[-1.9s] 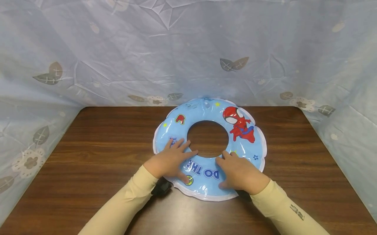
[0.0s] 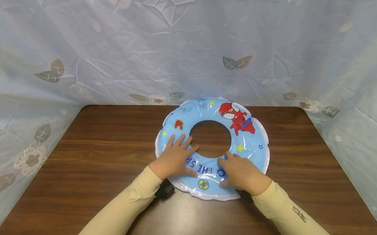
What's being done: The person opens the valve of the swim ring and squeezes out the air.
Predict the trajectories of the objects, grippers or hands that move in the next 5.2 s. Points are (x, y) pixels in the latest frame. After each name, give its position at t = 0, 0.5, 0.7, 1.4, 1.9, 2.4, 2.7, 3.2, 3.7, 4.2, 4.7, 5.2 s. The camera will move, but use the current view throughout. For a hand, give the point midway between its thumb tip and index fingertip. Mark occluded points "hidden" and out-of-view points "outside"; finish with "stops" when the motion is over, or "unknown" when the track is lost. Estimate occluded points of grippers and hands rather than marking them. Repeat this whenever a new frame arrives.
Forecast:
right hand: (219, 174) (218, 174) (218, 173) (211, 180) (210, 180) (210, 181) (211, 180) stops

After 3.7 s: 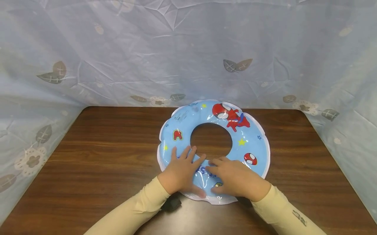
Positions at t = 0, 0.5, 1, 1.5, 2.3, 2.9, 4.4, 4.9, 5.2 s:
left hand: (205, 173) (203, 175) (199, 164) (198, 165) unknown
right hand: (209, 179) (210, 181) (210, 180) (209, 179) (223, 164) stops

